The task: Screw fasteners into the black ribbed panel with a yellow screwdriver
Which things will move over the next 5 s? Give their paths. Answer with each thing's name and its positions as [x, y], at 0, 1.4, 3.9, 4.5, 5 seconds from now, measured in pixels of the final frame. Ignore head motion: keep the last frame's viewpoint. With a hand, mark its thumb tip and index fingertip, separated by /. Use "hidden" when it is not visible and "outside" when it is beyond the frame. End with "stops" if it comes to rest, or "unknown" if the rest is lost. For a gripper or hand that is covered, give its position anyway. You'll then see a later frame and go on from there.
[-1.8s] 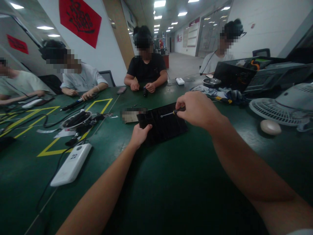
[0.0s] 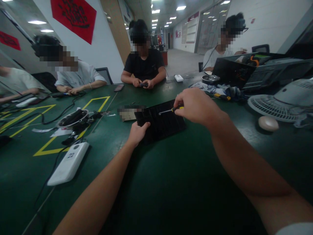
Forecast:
yellow and black screwdriver: [174, 109] [216, 105] hidden [222, 100] [222, 100]
black ribbed panel: [164, 121] [164, 122] hidden [156, 120] [158, 122]
small black stand bracket: [140, 118] [145, 118] [198, 104] [198, 104] [195, 108]
left hand: [151, 123]/[148, 124] [152, 123]/[152, 123] [160, 128]/[159, 130] [165, 130]/[161, 124] [146, 125]/[155, 120]
right hand: [178, 110]/[174, 109] [214, 108]/[214, 104] unknown

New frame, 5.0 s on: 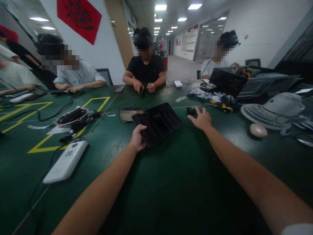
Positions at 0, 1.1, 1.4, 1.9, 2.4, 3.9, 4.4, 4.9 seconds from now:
black ribbed panel: [158, 124] [164, 127] [167, 134] [166, 129] [164, 129] [171, 144] [188, 145] [160, 131]
small black stand bracket: [193, 112] [162, 160] [162, 160] [162, 160] [162, 160] hidden hidden [178, 131]
left hand: [146, 127]/[155, 122] [145, 126]/[154, 125] [146, 131]/[156, 129] [148, 124]/[155, 126] [144, 125]/[154, 123] [160, 128]/[157, 126] [169, 132]/[168, 128] [159, 124]/[176, 133]

